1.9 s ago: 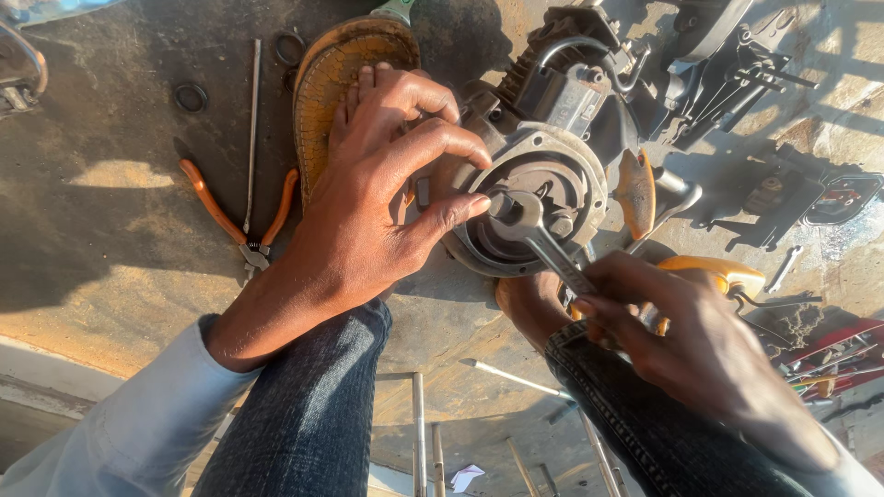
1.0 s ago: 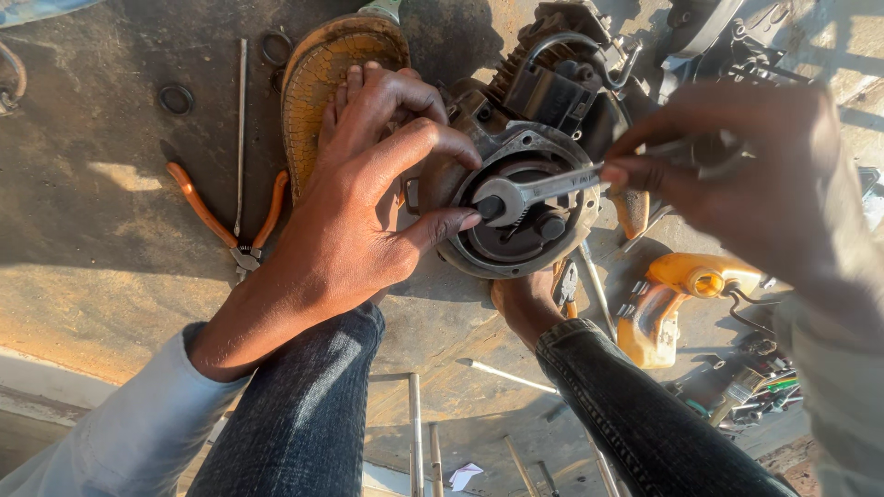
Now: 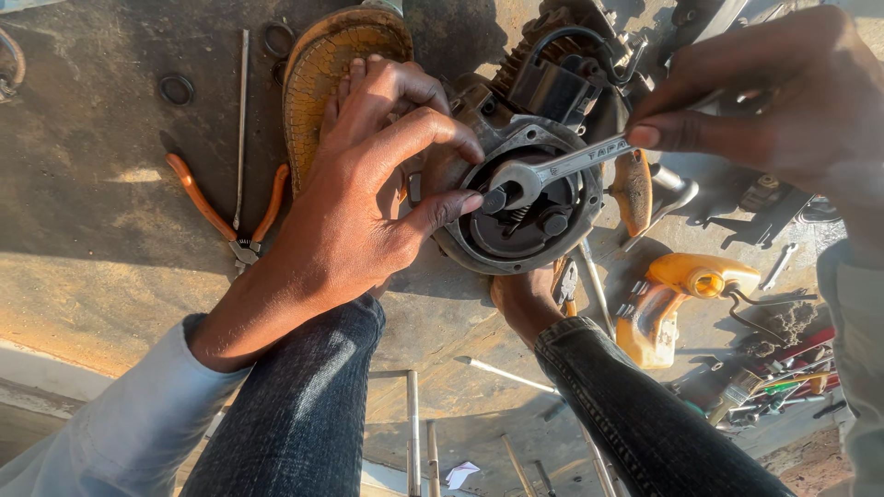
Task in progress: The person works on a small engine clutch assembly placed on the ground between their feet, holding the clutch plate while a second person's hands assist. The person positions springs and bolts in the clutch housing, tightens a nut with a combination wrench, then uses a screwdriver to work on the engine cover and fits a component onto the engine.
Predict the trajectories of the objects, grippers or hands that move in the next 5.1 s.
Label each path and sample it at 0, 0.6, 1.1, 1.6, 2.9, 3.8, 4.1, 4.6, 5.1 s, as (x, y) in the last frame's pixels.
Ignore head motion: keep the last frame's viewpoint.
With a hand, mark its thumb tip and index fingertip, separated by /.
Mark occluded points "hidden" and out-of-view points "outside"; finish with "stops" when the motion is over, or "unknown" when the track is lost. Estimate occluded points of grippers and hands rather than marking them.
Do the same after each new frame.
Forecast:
steel open-ended wrench: (605, 150) (559, 261) (618, 200) (602, 179) (596, 195) (620, 191) (602, 196) (598, 219) (607, 171)
left hand: (476, 212)/(465, 164) (476, 228)/(476, 167) (473, 227)/(473, 161) (475, 232)/(476, 162) (500, 275)/(531, 105) (485, 280)/(508, 109) (482, 283)/(507, 111) (484, 277)/(506, 105) (480, 274)/(505, 111)
right hand: (642, 140)/(646, 115) (584, 279)/(580, 291) (651, 202)/(654, 188) (636, 172)/(636, 161) (603, 197)/(618, 178) (628, 196)/(631, 169) (620, 206)/(633, 187) (617, 230)/(616, 215) (615, 178)/(630, 158)

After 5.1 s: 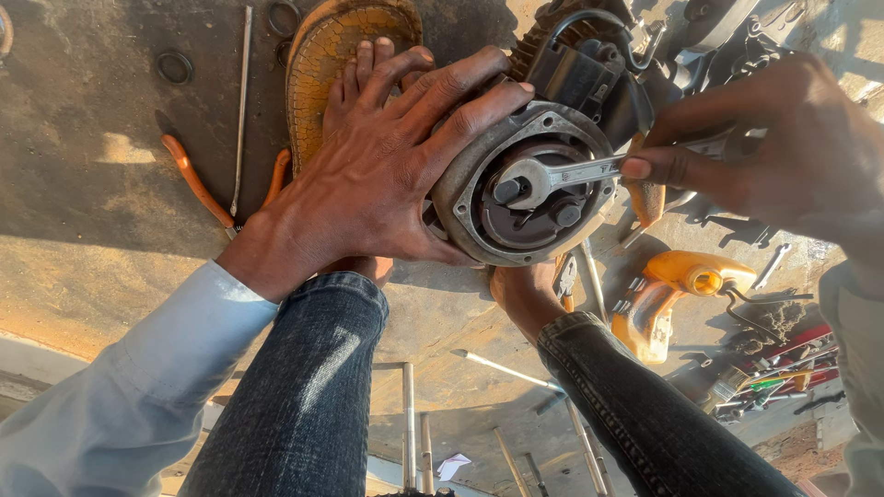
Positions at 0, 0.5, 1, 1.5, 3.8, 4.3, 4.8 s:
steel open-ended wrench: (615, 166) (622, 167) (620, 167) (606, 186) hidden hidden hidden
right hand: (623, 173)/(638, 154) (640, 180)/(653, 163) (632, 168)/(647, 153) (623, 192)/(638, 177) unknown

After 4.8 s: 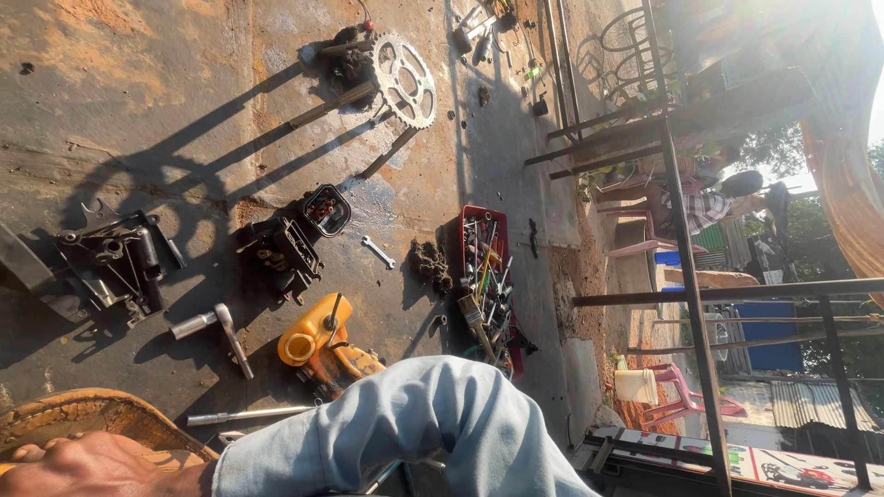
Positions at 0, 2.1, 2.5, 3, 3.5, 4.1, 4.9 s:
steel open-ended wrench: hidden hidden (110, 437) (57, 484) outside outside outside
left hand: outside/(10, 480) (61, 420)/outside outside outside outside outside outside
right hand: outside outside (170, 417)/(193, 385) (136, 451)/(152, 416) (75, 464)/(89, 419) (102, 480)/(116, 422) outside/(152, 437)

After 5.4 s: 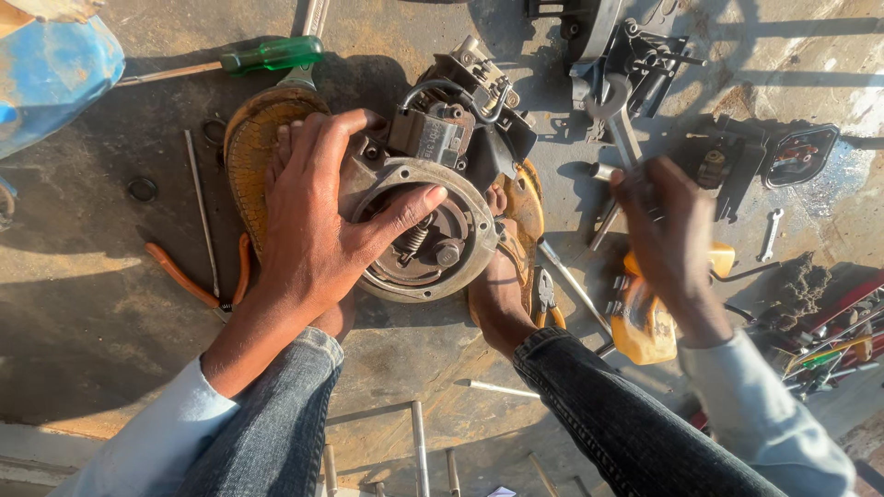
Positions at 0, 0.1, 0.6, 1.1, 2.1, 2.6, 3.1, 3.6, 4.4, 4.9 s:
steel open-ended wrench: (628, 145) (577, 178) (554, 184) stops
small engine with clutch housing: (434, 179) (431, 181) (430, 180) (436, 182) (409, 153) (401, 155) (402, 162) (413, 163) (412, 188) (422, 191)
wooden-handled screwdriver: (525, 200) (525, 200) (529, 198) (642, 124) (559, 137) stops
left hand: (440, 202)/(376, 123) (439, 200)/(376, 129) (432, 208)/(383, 141) (438, 212)/(382, 134) (490, 258)/(469, 179) (449, 253)/(452, 155) (351, 222)/(296, 136) (372, 232)/(316, 123) (362, 269)/(327, 171) (363, 263)/(332, 189)
right hand: (611, 163)/(630, 192) (573, 199)/(585, 212) (540, 205)/(529, 180) (628, 128)/(627, 117) (476, 280)/(506, 159) (484, 272)/(500, 190) (502, 280)/(500, 245) (447, 277)/(513, 161) (503, 282)/(496, 225) unknown

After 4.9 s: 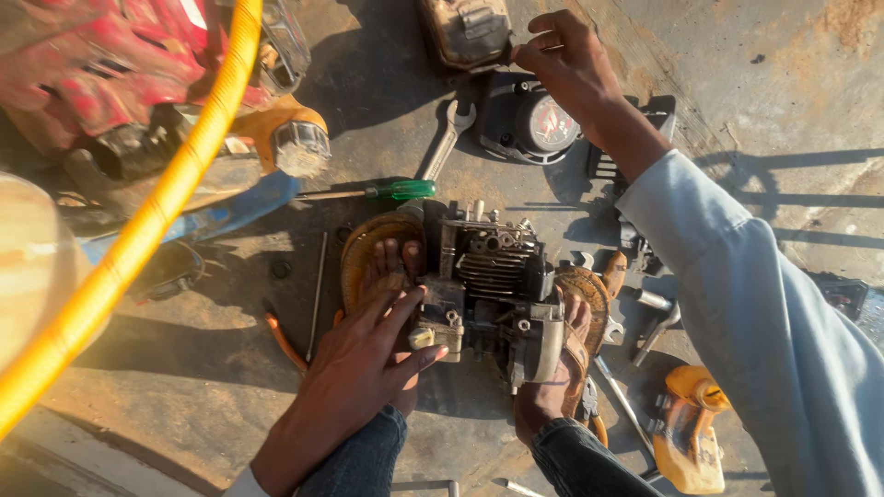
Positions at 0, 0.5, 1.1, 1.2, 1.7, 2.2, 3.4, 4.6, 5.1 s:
small engine with clutch housing: (490, 297) (488, 290) (490, 331) stops
rusty metal muffler: (467, 30) (459, 27) (487, 273) (510, 311) (544, 395) (518, 337) (510, 260) (517, 260) (524, 257)
left hand: (438, 352)/(419, 287) (432, 336)/(416, 291) (474, 318)/(459, 222) (489, 366)/(473, 261) (522, 447)/(536, 356) (520, 366)/(493, 273) (491, 260)/(465, 210) (497, 265)/(479, 210) (495, 258)/(483, 206)

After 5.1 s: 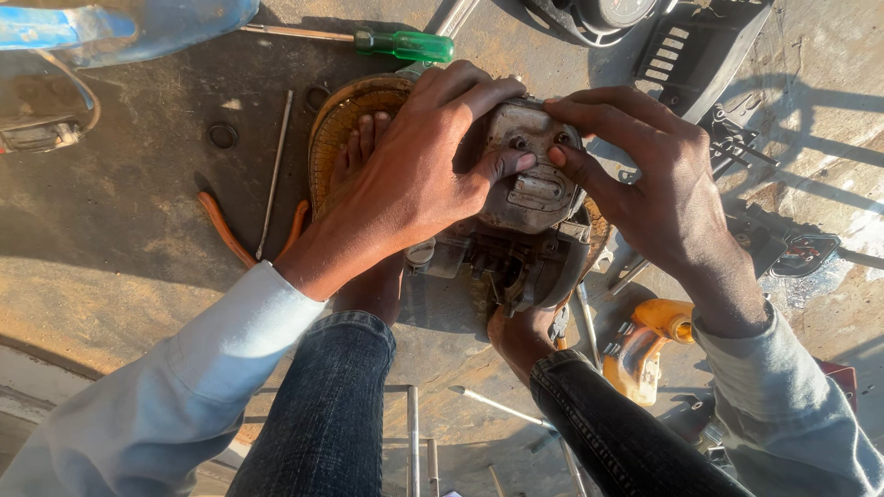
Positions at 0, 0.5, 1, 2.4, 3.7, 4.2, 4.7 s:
left hand: (517, 160)/(518, 88) (530, 153)/(524, 121) (530, 182)/(525, 123) (526, 168)/(527, 128) (511, 157)/(521, 139) (537, 160)/(510, 134) (503, 150)/(510, 125)
right hand: (553, 162)/(555, 112) (557, 146)/(580, 136) (571, 158)/(570, 139) (563, 150)/(576, 138) (548, 137)/(569, 127) (580, 159)/(561, 121) (548, 132)/(563, 126)

